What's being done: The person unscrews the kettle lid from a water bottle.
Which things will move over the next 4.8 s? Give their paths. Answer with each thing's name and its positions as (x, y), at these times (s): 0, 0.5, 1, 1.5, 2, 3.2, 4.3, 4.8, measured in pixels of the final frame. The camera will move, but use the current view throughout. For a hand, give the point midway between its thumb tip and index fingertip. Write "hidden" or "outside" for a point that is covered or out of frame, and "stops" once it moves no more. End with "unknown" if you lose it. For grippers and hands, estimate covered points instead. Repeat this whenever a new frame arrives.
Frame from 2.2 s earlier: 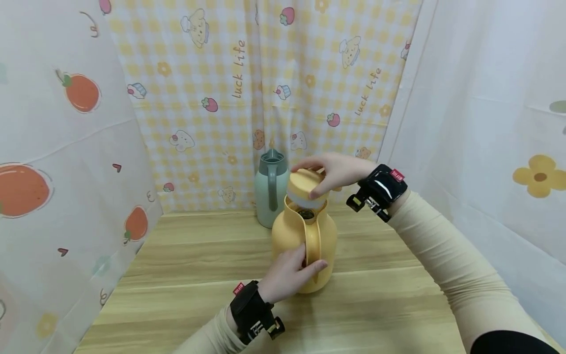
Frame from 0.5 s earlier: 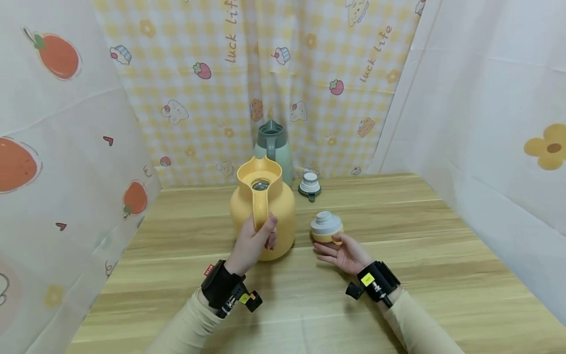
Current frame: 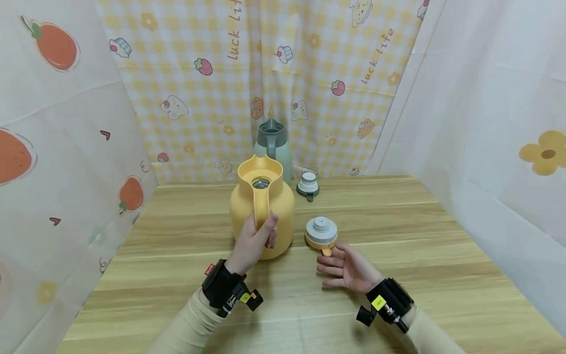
yellow thermos kettle: (262, 209) (262, 210) (262, 211) (262, 211) (262, 210) (257, 209) (223, 212) (208, 208)
left hand: (271, 223) (271, 225) (214, 239) (226, 248) (256, 226) (262, 230) (216, 231) (201, 226)
right hand: (328, 251) (333, 256) (350, 253) (346, 253) (354, 261) (272, 229) (235, 230) (220, 228)

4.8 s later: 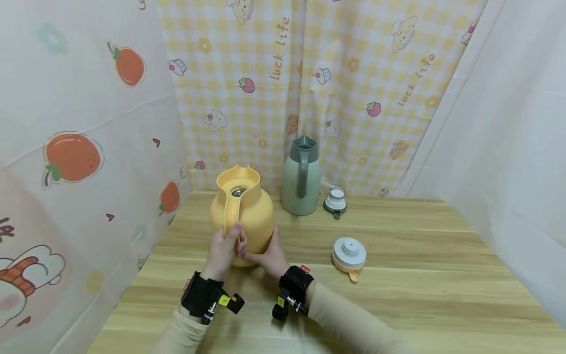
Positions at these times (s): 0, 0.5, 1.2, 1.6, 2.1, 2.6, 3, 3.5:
yellow thermos kettle: (241, 216) (235, 211) (229, 204) (228, 196) (228, 190) (226, 186) (224, 183) hidden
left hand: (238, 234) (229, 214) (221, 202) (218, 193) (216, 184) (214, 179) (211, 173) unknown
right hand: (252, 236) (247, 233) (241, 222) (241, 216) (241, 227) (237, 235) (235, 238) unknown

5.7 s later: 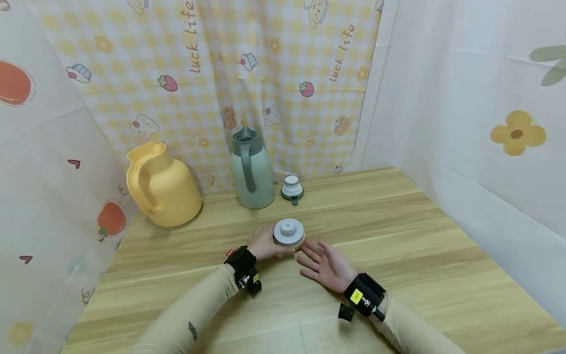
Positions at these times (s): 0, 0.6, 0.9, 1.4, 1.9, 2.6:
yellow and white kettle lid: (288, 234) (282, 231) (254, 230) (227, 228) (225, 216) (223, 203)
left hand: (286, 238) (282, 235) (253, 235) (225, 235) (218, 223) (215, 213)
right hand: (310, 243) (305, 250) (304, 251) (304, 253) stops

